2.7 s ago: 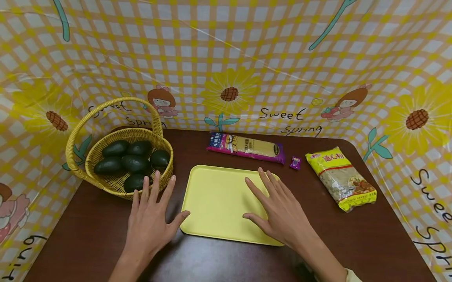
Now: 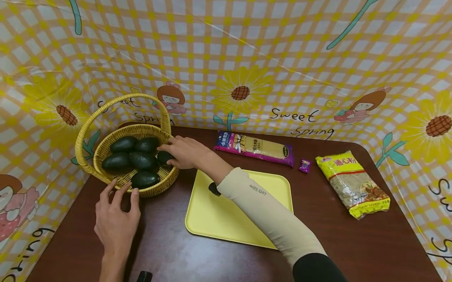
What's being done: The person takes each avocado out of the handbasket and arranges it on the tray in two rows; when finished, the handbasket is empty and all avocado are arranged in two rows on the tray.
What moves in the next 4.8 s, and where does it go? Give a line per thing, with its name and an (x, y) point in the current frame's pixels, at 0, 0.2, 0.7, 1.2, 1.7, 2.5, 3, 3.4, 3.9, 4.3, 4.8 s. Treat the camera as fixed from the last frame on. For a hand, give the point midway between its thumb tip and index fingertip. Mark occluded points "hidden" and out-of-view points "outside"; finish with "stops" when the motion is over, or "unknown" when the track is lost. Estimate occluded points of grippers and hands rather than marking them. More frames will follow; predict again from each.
dark green avocado: (165, 159) (165, 159) (165, 160) (164, 162) (163, 161) (163, 156) (166, 151) (170, 150) (178, 153) (182, 158) (190, 166)
right hand: (176, 157) (176, 158) (174, 161) (175, 164) (175, 162) (175, 155) (177, 152) (179, 151) (186, 153) (191, 159) (200, 165)

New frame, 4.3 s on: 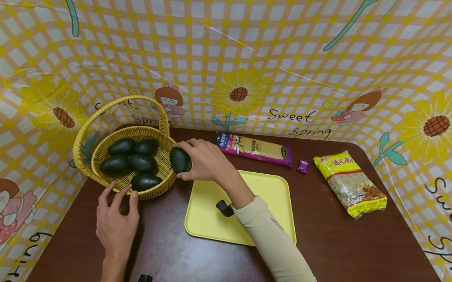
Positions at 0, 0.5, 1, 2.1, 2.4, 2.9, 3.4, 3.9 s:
dark green avocado: (180, 160) (189, 167) (195, 173) (202, 177) (202, 176) (202, 178) (204, 178) (209, 174)
right hand: (189, 161) (198, 167) (204, 172) (211, 176) stops

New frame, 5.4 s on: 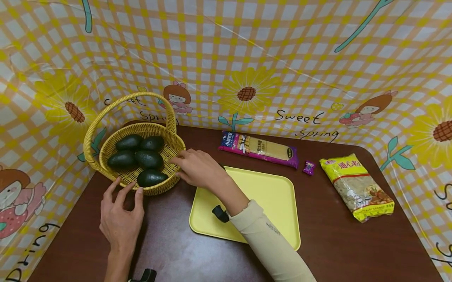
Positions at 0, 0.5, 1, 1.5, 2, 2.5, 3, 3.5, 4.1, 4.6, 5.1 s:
dark green avocado: (152, 178) (152, 178) (152, 178) (152, 178) (150, 178) (150, 179) (150, 179) (148, 180) (146, 179) (146, 173) (150, 167)
right hand: (185, 169) (177, 171) (172, 174) (168, 177) (167, 176) (163, 177) (161, 176) (159, 177) (157, 174) (157, 171) (162, 166)

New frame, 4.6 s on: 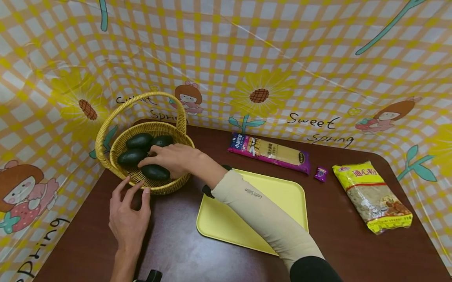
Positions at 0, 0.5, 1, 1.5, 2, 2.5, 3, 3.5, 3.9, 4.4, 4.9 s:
dark green avocado: (155, 172) (159, 167) (166, 163) (174, 165) (180, 168) (185, 173) (189, 175) (196, 175) (207, 176) (221, 176) (237, 174)
right hand: (166, 171) (172, 167) (179, 162) (188, 165) (192, 169) (196, 173) (199, 176) (208, 178) (219, 176) (232, 176) (248, 175)

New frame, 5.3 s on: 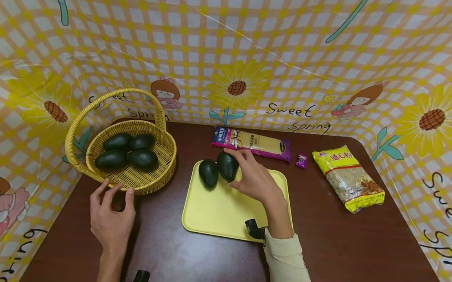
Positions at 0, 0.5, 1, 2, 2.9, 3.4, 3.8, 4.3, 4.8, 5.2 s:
dark green avocado: (227, 166) (229, 170) (228, 173) stops
right hand: (238, 167) (240, 171) (238, 174) (239, 174) (240, 171) (232, 165) (218, 166) (200, 163) (186, 163) (176, 163)

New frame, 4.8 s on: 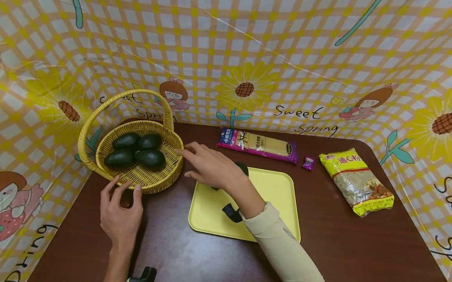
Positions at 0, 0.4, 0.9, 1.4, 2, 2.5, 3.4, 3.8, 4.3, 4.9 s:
dark green avocado: (150, 158) (150, 158) (150, 158) (150, 158) (149, 159) (149, 159) (151, 163) (151, 167) stops
right hand: (193, 163) (184, 163) (175, 164) (170, 163) (163, 161) (161, 161) (162, 163) (162, 169) stops

